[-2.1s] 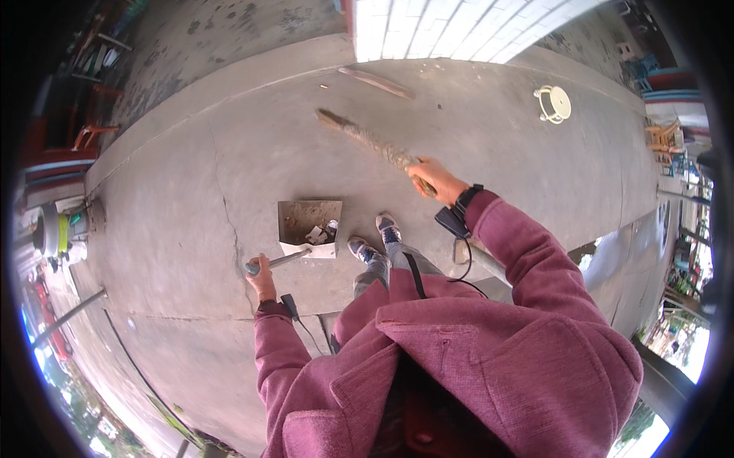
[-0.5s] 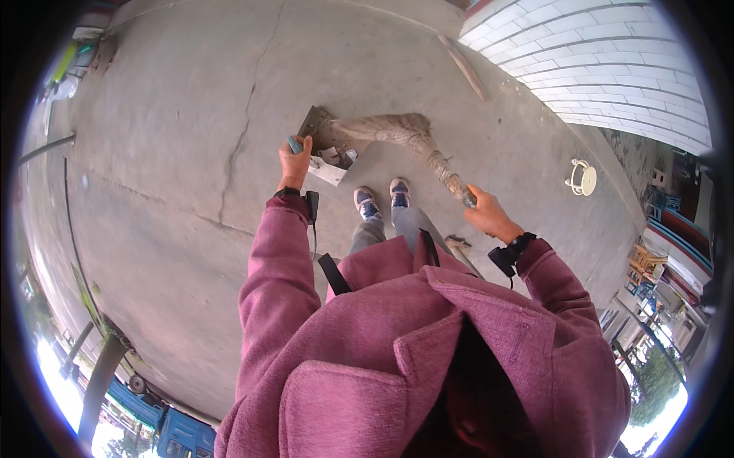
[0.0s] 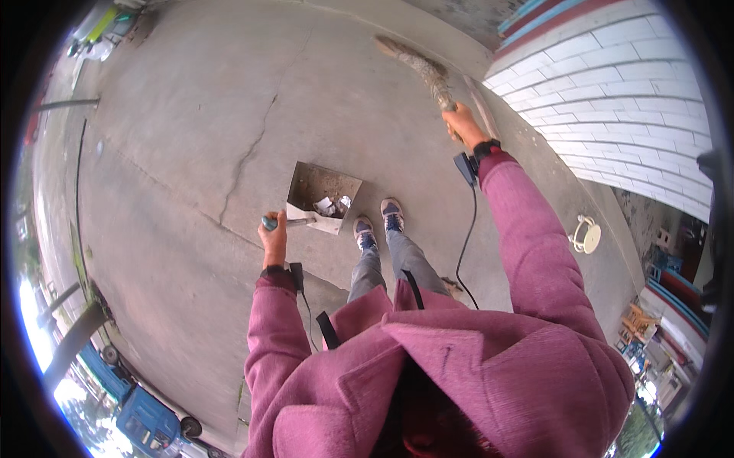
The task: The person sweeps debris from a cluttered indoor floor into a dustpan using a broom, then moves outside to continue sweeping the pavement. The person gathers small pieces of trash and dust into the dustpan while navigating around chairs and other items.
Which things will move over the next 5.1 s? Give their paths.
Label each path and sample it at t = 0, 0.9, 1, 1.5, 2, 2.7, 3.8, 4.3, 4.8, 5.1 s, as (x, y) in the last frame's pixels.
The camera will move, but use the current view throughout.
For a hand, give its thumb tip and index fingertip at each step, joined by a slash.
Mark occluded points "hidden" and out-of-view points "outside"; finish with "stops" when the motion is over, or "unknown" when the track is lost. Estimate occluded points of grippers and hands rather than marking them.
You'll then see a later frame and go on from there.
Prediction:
straw broom: (430, 74) (403, 119) (401, 116) (368, 171) (386, 149) (338, 111) (303, 51) (279, 87) (326, 55) (390, 49)
long-handled metal dustpan: (322, 198) (323, 205) (321, 203) (320, 204) (326, 212) (320, 214) (280, 155) (260, 137) (264, 130) (271, 116)
left hand: (282, 212)/(282, 219) (282, 223)/(285, 231) (282, 224)/(285, 232) (285, 216)/(287, 224) (304, 225)/(304, 234) (292, 239)/(295, 245) (243, 181)/(247, 186) (228, 153)/(230, 158) (232, 138)/(232, 143) (237, 129)/(238, 134)
right hand: (444, 116)/(447, 116) (440, 164)/(438, 155) (424, 167)/(425, 158) (436, 194)/(434, 180) (410, 184)/(413, 180) (364, 131)/(366, 128) (326, 61)/(328, 60) (309, 92)/(309, 88) (367, 64)/(369, 68) (391, 69)/(392, 65)

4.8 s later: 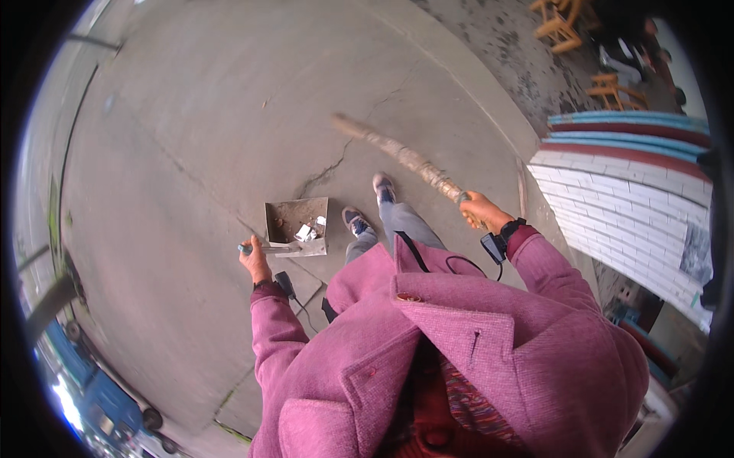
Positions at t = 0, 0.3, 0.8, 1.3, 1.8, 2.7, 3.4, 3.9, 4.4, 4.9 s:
straw broom: (401, 153) (476, 157) (409, 113) (421, 56) (384, 25) (392, 57) (282, 75) outside (274, 36) (246, 41)
long-handled metal dustpan: (296, 227) (302, 202) (309, 148) (306, 143) (298, 134) (288, 113) (244, 134) (248, 115) (246, 113) (240, 116)
left hand: (254, 236)/(254, 242) (257, 220)/(259, 226) (257, 164)/(259, 171) (260, 160)/(262, 168) (259, 157)/(260, 165) (249, 122)/(249, 131) (223, 135)/(224, 142) (221, 147)/(220, 154) (219, 139)/(218, 146) (220, 139)/(220, 146)
right hand: (461, 205)/(459, 203) (472, 191)/(475, 185) (418, 154)/(422, 159) (416, 88)/(420, 91) (395, 49)/(397, 51) (410, 76)/(412, 81) (317, 76)/(323, 83) (316, 7)/(320, 7) (304, 35)/(311, 32) (268, 58)/(266, 48)

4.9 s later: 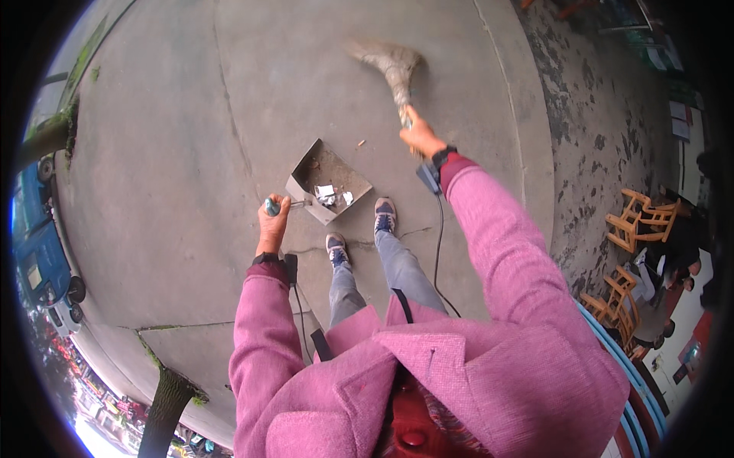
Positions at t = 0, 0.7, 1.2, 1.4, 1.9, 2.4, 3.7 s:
straw broom: (397, 76) (459, 193) (362, 239) (395, 232) (338, 249) (314, 224) (377, 35)
long-handled metal dustpan: (327, 183) (317, 210) (313, 226) (313, 223) (281, 249) (266, 256) (240, 130)
left hand: (287, 197)/(283, 206) (289, 191)/(283, 199) (294, 189)/(288, 198) (286, 200)/(280, 208) (252, 243)/(249, 250) (231, 258)/(232, 263) (188, 148)/(189, 154)
right hand: (407, 132)/(411, 108) (471, 247)/(476, 231) (407, 306)/(416, 276) (422, 302)/(434, 274) (350, 304)/(358, 287) (349, 265)/(352, 246) (405, 84)/(410, 81)

